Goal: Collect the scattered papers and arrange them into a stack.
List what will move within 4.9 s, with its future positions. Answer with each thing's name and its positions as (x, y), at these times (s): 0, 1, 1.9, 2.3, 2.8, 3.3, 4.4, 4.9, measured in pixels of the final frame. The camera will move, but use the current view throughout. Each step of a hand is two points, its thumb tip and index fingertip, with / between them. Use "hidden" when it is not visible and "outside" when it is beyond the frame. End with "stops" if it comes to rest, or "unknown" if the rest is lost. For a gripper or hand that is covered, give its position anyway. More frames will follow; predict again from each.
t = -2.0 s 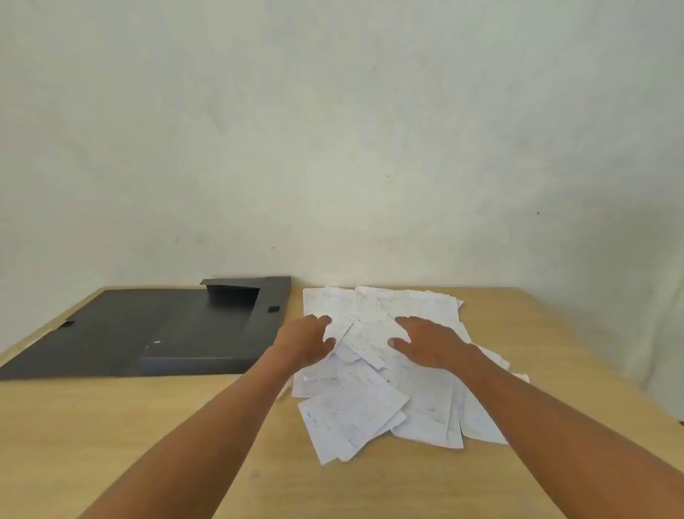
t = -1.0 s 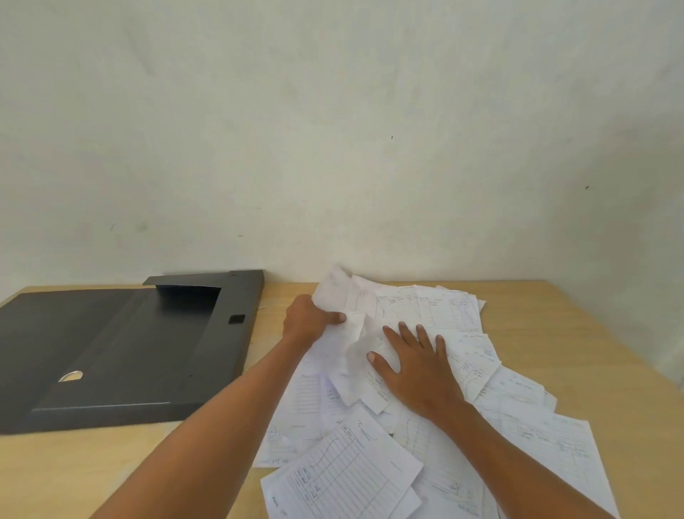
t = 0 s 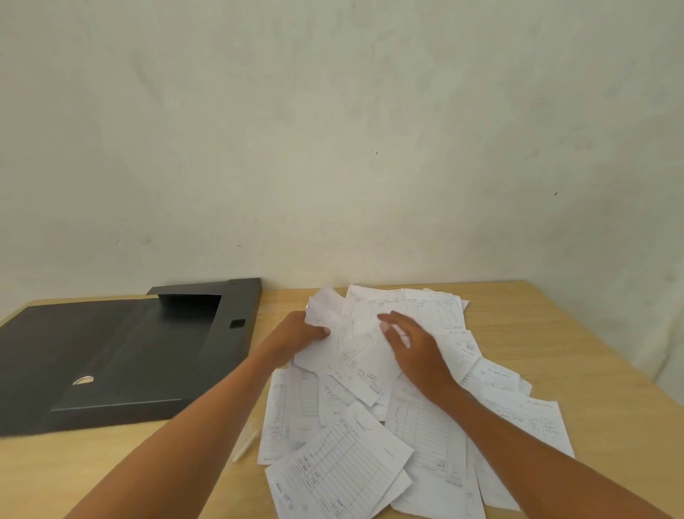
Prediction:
stack of white paper receipts: (353, 332) (372, 307) (370, 306) (366, 297) (361, 234) (358, 308) (347, 348) (349, 343)
left hand: (329, 328)/(327, 324) (341, 299)/(324, 309) (337, 306)/(342, 301) (339, 300)/(337, 288) (333, 230)/(325, 216) (353, 296)/(350, 295) (326, 337)/(326, 325) (340, 346)/(341, 328)
right hand: (384, 325)/(377, 316) (390, 315)/(409, 317) (395, 310)/(403, 307) (391, 299)/(392, 297) (398, 233)/(393, 222) (384, 299)/(375, 291) (400, 353)/(405, 343) (388, 323)/(382, 321)

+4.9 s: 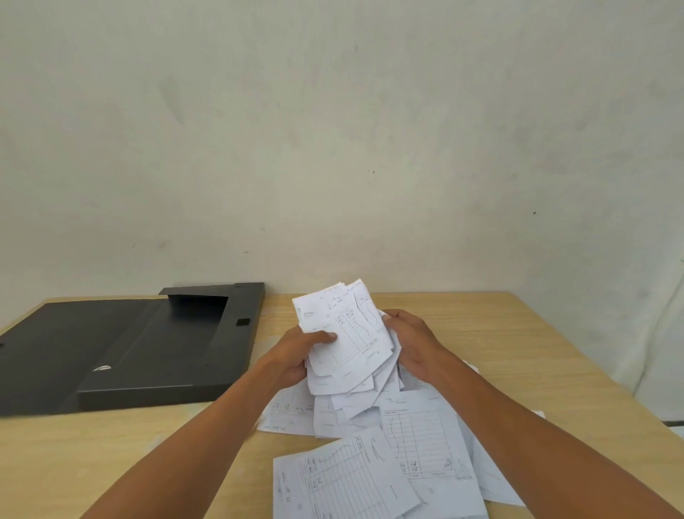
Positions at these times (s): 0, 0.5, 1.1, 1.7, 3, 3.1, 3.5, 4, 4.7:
stack of white paper receipts: (345, 340) (330, 297) (319, 298) (313, 325) (323, 331) (323, 330) (316, 329) stops
left hand: (337, 343)/(338, 327) (317, 284)/(313, 264) (304, 289)/(299, 269) (303, 316)/(294, 296) (311, 335)/(301, 314) (311, 335)/(302, 314) (304, 330)/(291, 309) (309, 330)/(302, 306) (306, 333)/(293, 309)
right hand: (381, 323)/(375, 321) (361, 290)/(360, 290) (363, 288)/(366, 284) (361, 321)/(350, 320) (383, 312)/(378, 316) (390, 309)/(384, 312) (438, 261)/(429, 258) (366, 280)/(359, 281) (365, 313)/(358, 316)

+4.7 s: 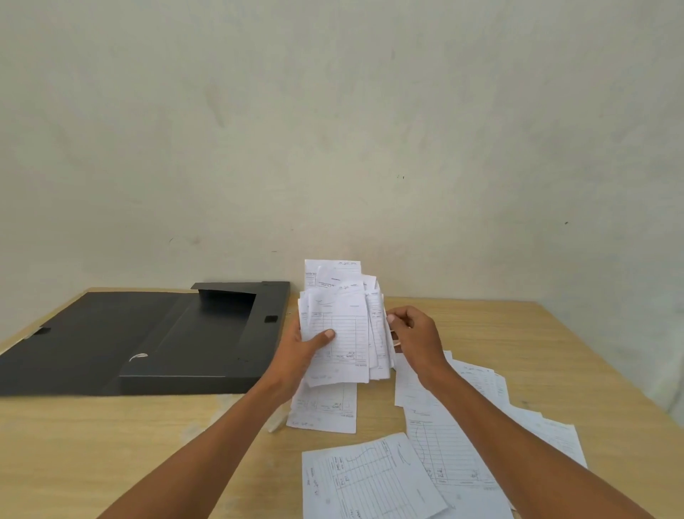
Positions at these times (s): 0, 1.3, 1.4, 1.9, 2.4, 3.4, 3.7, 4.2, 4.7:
stack of white paper receipts: (342, 326) (355, 337) (352, 326) (355, 320) (360, 339) (352, 334) (322, 366) (334, 366) (393, 363)
left hand: (335, 332)/(322, 308) (338, 320)/(344, 311) (347, 318)/(337, 300) (347, 320)/(332, 298) (348, 327)/(333, 306) (338, 335)/(328, 323) (304, 360)/(297, 350) (331, 356)/(326, 342) (390, 361)/(373, 349)
right hand: (393, 315)/(385, 318) (386, 322)/(394, 325) (377, 319)/(397, 309) (369, 318)/(393, 306) (372, 324)/(391, 310) (366, 333)/(371, 327) (359, 367)/(361, 374) (362, 365)/(364, 367) (491, 392)/(523, 388)

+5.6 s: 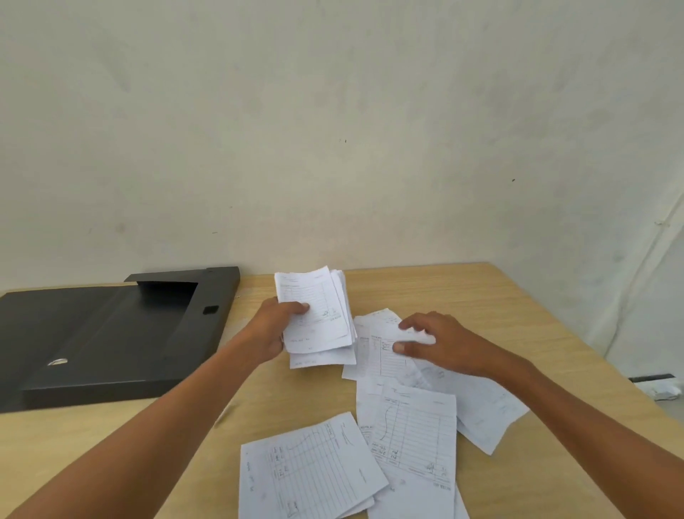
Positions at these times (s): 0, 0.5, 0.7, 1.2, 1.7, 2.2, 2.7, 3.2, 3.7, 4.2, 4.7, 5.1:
stack of white paper receipts: (316, 316) (314, 354) (291, 350) (262, 322) (266, 321) (355, 349) (347, 336) (321, 309) (330, 331) (369, 328) (346, 312) (281, 269)
white lined receipt sheets: (310, 471) (310, 471) (299, 484) (319, 390) (347, 356) hidden hidden hidden hidden hidden hidden hidden
white receipt with printed table: (415, 449) (415, 449) (415, 449) (393, 452) (377, 453) stops
left hand: (308, 312)/(311, 302) (306, 353)/(306, 340) (282, 348)/(279, 332) (248, 319)/(243, 307) (256, 319)/(250, 305) (347, 341)/(337, 333) (336, 328)/(341, 322) (309, 301)/(309, 291) (323, 323)/(326, 318) (363, 323)/(366, 320) (337, 306)/(342, 301) (270, 262)/(273, 256)
right hand: (392, 348)/(401, 328) (329, 464)/(354, 409) outside/(334, 421) (316, 396)/(344, 345) (347, 332)/(353, 327) (461, 346)/(495, 347) (440, 338)/(447, 328) (472, 244)/(470, 240) (412, 303)/(418, 298) (398, 330)/(422, 321) (385, 307)/(388, 305) (385, 247)/(387, 241)

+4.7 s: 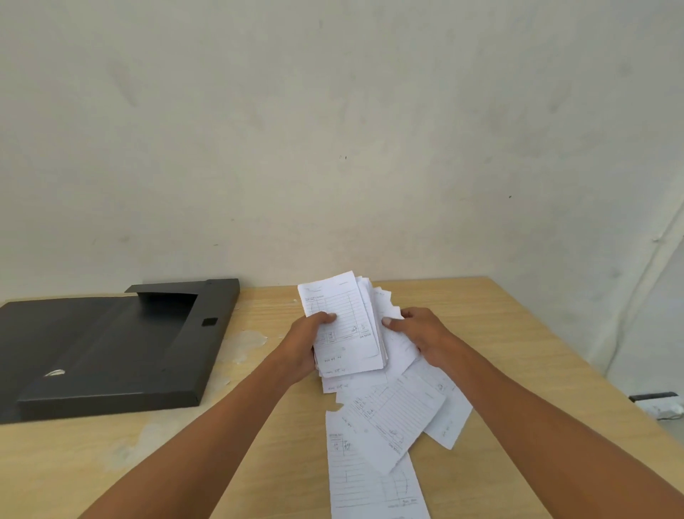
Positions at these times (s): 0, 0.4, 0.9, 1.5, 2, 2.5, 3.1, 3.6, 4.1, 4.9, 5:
stack of white paper receipts: (344, 326) (280, 283) (299, 272) (306, 283) (291, 285) (245, 261) (302, 320) (294, 321) (300, 316) (297, 318) (297, 324)
left hand: (336, 321)/(340, 316) (269, 276)/(272, 270) (285, 263)/(292, 256) (294, 271)/(285, 256) (287, 281)/(278, 263) (241, 259)/(222, 240) (291, 295)/(299, 288) (270, 307)/(281, 286) (272, 287)/(293, 284) (295, 321)/(274, 298) (297, 330)/(277, 306)
right hand: (383, 322)/(386, 320) (383, 262)/(385, 256) (333, 268)/(334, 253) (324, 261)/(318, 260) (301, 306)/(315, 284) (374, 303)/(366, 301) (345, 275)/(345, 273) (396, 236)/(388, 241) (317, 302)/(340, 295) (301, 323)/(312, 309) (299, 330)/(312, 315)

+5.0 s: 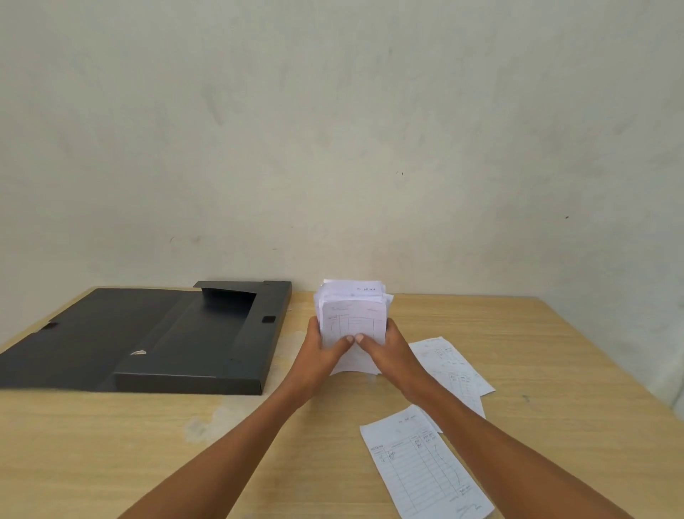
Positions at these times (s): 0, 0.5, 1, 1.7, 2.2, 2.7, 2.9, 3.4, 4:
stack of white paper receipts: (353, 326) (351, 334) (351, 341) (344, 340) (341, 348) (337, 349) (341, 346) (365, 338) (369, 338)
white receipt with printed table: (424, 465) (424, 465) (424, 465) (424, 465) (424, 465) (421, 433) (389, 370) hidden hidden
pair of white receipts: (451, 377) (451, 377) (453, 386) (404, 333) hidden hidden hidden hidden hidden
left hand: (354, 332)/(334, 309) (354, 331)/(339, 304) (345, 335)/(339, 317) (342, 322)/(343, 315) (330, 335)/(324, 321) (325, 333)/(318, 319) (339, 329)/(338, 316) (361, 322)/(353, 303) (366, 327)/(347, 306)
right hand: (355, 333)/(366, 319) (344, 320)/(351, 283) (416, 372)/(463, 359) (395, 302)/(399, 299) (383, 340)/(393, 355) (407, 378)/(409, 370) (395, 321)/(396, 322) (379, 310)/(403, 314) (380, 318)/(387, 310)

